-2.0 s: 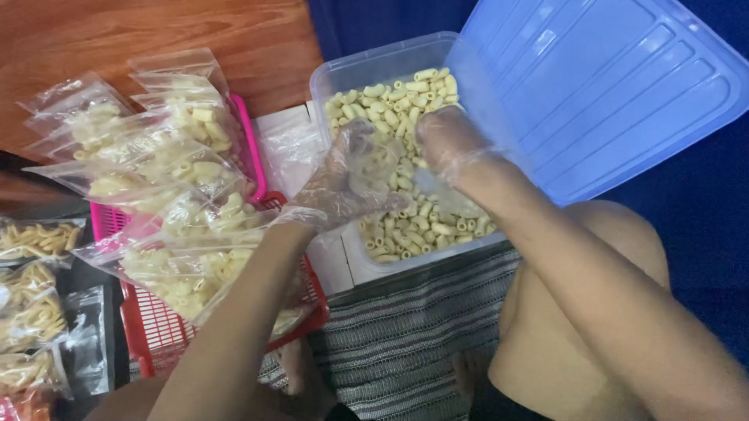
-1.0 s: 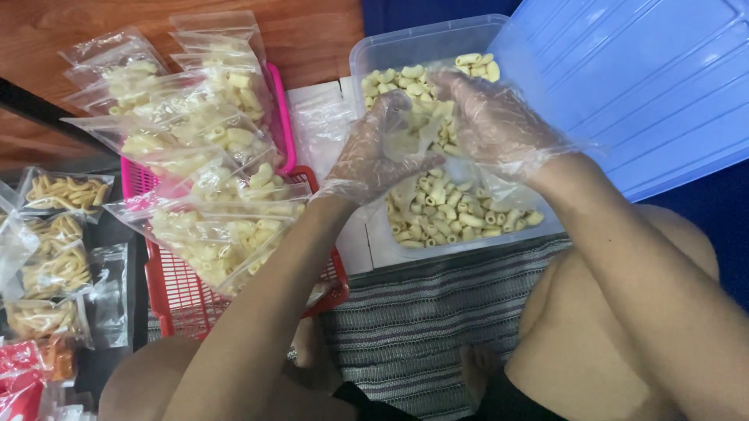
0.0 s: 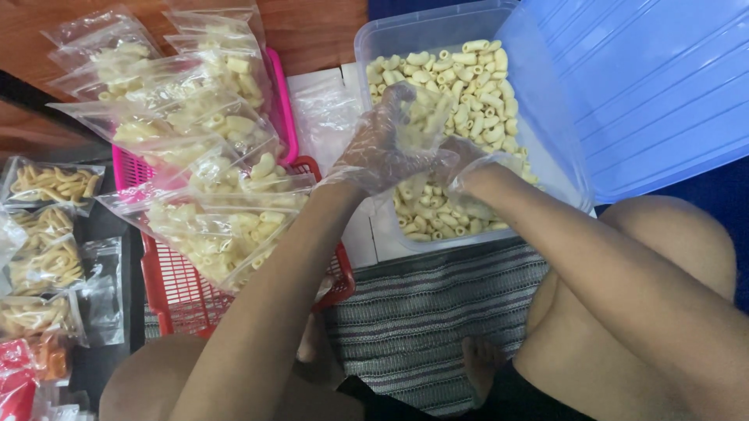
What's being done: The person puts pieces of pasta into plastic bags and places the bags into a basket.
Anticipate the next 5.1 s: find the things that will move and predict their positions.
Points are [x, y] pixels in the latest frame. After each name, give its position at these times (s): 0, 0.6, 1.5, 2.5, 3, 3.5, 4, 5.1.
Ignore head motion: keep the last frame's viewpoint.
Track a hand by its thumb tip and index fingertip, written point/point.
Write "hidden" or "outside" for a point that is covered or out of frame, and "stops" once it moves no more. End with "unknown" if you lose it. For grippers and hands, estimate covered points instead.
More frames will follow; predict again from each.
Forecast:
clear zip bag of macaroni: [423, 123] [426, 127] [420, 110] [446, 86] [436, 88] [434, 93] [425, 107] [427, 108]
left hand: [455, 155]/[424, 98] [459, 167]/[417, 93] [441, 89]/[382, 66] [429, 106]/[421, 82] [422, 102]/[410, 103] [409, 111]/[393, 73] [458, 128]/[391, 51] [463, 145]/[406, 48]
right hand: [429, 167]/[431, 170] [451, 85]/[443, 65] [436, 108]/[429, 109] [434, 97]/[441, 71] [432, 110]/[439, 93] [427, 126]/[430, 112] [433, 187]/[427, 166] [445, 159]/[446, 163]

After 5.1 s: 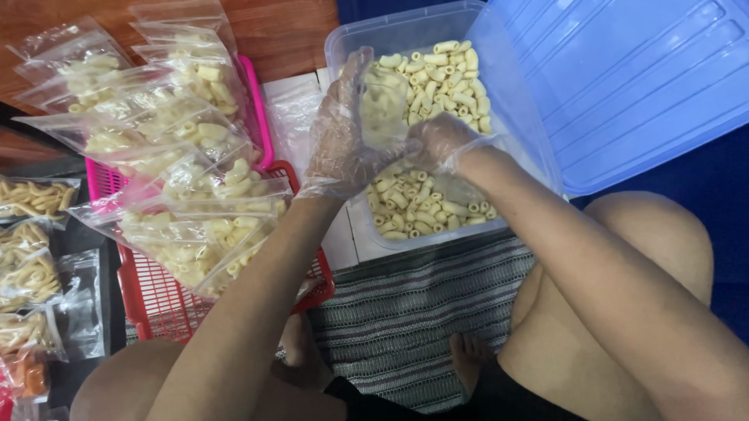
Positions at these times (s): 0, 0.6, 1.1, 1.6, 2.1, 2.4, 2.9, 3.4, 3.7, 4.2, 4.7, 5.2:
clear zip bag of macaroni: [384, 108] [401, 111] [386, 103] [412, 84] [413, 81] [421, 85] [417, 90] [419, 90] [425, 98] [436, 94] [409, 105] [428, 127]
left hand: [422, 142]/[358, 50] [442, 151]/[377, 48] [392, 94]/[370, 40] [411, 134]/[400, 93] [406, 116]/[394, 77] [419, 123]/[405, 93] [412, 119]/[410, 107] [417, 116]/[410, 95] [404, 103]/[398, 100] [479, 149]/[384, 80] [460, 136]/[390, 74] [460, 150]/[409, 94]
right hand: [414, 158]/[415, 162] [431, 107]/[415, 85] [407, 142]/[407, 52] [405, 98]/[405, 96] [406, 101]/[409, 87] [397, 85]/[408, 78] [393, 91]/[404, 71] [402, 93]/[416, 74] [400, 106]/[407, 80] [420, 95]/[425, 84] [412, 136]/[412, 115] [468, 141]/[473, 135]

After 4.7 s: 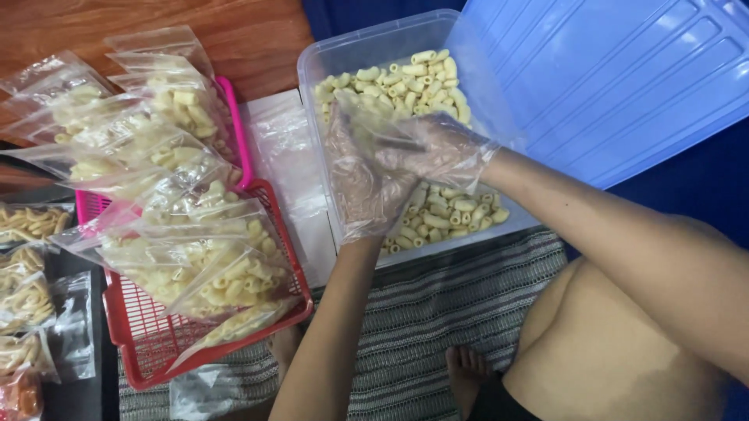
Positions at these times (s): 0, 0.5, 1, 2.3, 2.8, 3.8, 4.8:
clear zip bag of macaroni: [374, 126] [393, 148] [406, 141] [396, 156] [401, 156] [411, 161] [436, 146]
handful of macaroni: hidden hidden hidden [472, 68] [454, 89] [422, 124] hidden
left hand: [428, 154]/[352, 97] [428, 169]/[373, 115] [391, 123]/[391, 116] [343, 131]/[365, 136] [386, 114]/[381, 122] [400, 128]/[394, 134] [409, 105]/[399, 127]
right hand: [377, 157]/[382, 135] [447, 156]/[454, 150] [441, 175]/[456, 162] [469, 81]/[462, 57] [427, 116]/[413, 91] [418, 137]/[408, 120] [429, 127]/[412, 102]

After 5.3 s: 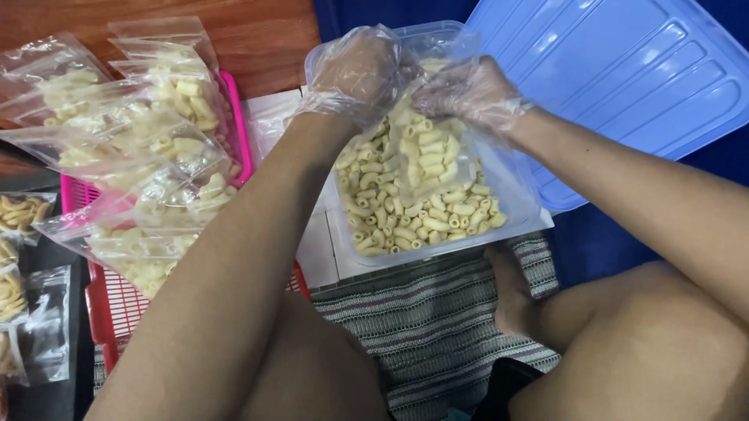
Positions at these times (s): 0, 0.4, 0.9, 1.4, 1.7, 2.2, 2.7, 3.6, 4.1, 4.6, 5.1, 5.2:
clear zip bag of macaroni: [433, 134] [389, 137] [391, 142] [385, 139] [385, 138] [387, 139] [384, 142] [391, 141] [392, 136] [420, 127] [408, 135] [412, 134]
handful of macaroni: hidden hidden hidden hidden hidden [416, 63] [415, 70] [417, 85] [426, 88] hidden hidden hidden
left hand: [408, 68]/[393, 89] [406, 100]/[391, 99] [405, 104]/[363, 101] [350, 90]/[371, 92] [348, 89]/[367, 94] [370, 96]/[370, 95] [376, 87]/[388, 88] [381, 100]/[400, 78] [385, 88]/[399, 90] [395, 36]/[419, 56] [372, 58]/[391, 55] [373, 61]/[386, 62]
right hand: [416, 106]/[425, 92] [435, 150]/[416, 142] [444, 183]/[436, 185] [455, 192]/[431, 179] [441, 166]/[444, 169] [426, 77]/[412, 63] [425, 87]/[394, 77] [429, 86]/[406, 62] [409, 122]/[416, 69] [414, 103]/[410, 87] [411, 116]/[406, 116] [411, 119]/[407, 113]

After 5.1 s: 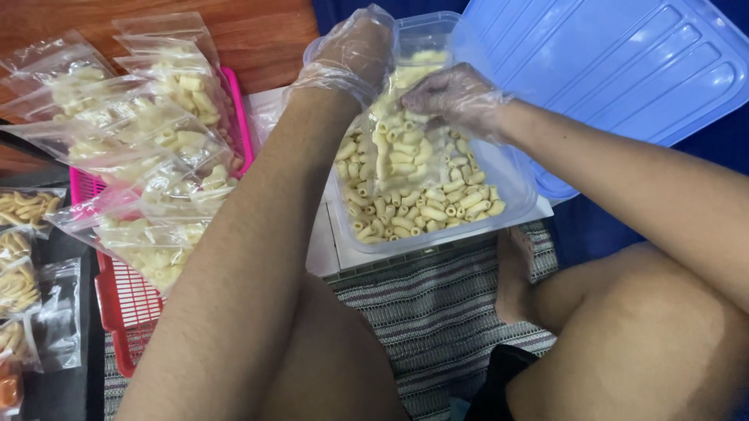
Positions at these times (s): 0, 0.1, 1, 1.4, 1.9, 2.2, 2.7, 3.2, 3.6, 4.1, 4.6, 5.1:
clear zip bag of macaroni: [405, 126] [408, 126] [404, 123] [410, 126] [413, 122] [413, 120] [416, 119] [415, 120] [399, 134] [395, 139] [400, 143] [402, 145]
left hand: [368, 50]/[386, 47] [369, 53]/[383, 54] [391, 52]/[398, 48] [354, 68]/[370, 54] [396, 66]/[398, 68] [379, 61]/[403, 69] [377, 65]/[395, 71] [383, 65]/[393, 71] [404, 93]/[386, 82] [394, 82]/[371, 96] [399, 84]/[378, 99] [404, 85]/[387, 98]
right hand: [406, 106]/[402, 107] [407, 110]/[403, 104] [411, 125]/[401, 114] [408, 121]/[407, 122] [408, 101]/[399, 94] [400, 106]/[397, 67] [394, 109]/[392, 95] [411, 117]/[404, 104] [441, 198]/[429, 180] [438, 196]/[420, 179] [454, 183]/[448, 175] [436, 71]/[434, 50]

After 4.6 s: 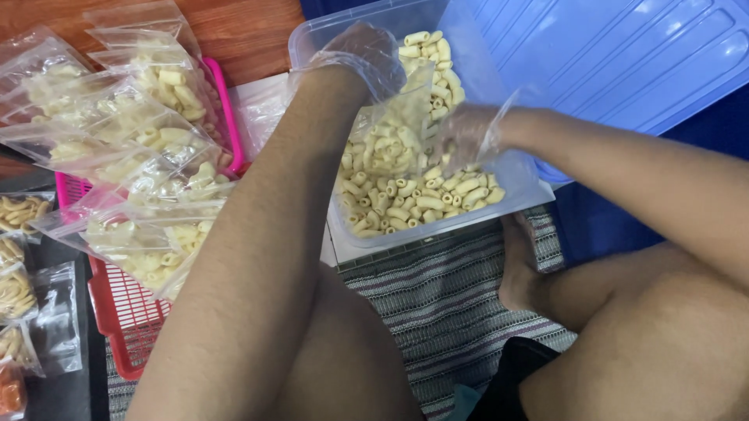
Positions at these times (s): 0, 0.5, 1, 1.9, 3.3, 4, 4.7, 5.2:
clear zip bag of macaroni: [391, 131] [393, 133] [393, 130] [402, 113] [412, 107] [399, 119] [396, 128] [397, 135]
left hand: [387, 68]/[366, 85] [392, 68]/[376, 83] [395, 67]/[377, 87] [384, 57]/[391, 66] [410, 124]/[394, 78] [413, 71]/[408, 67] [415, 69]/[391, 70] [409, 92]/[424, 83]
right hand: [449, 171]/[443, 163] [425, 52]/[421, 30] [411, 70]/[396, 64] [408, 111]/[407, 88] [419, 103]/[429, 80] [431, 70]/[411, 85] [420, 111]/[430, 68] [421, 110]/[428, 83]

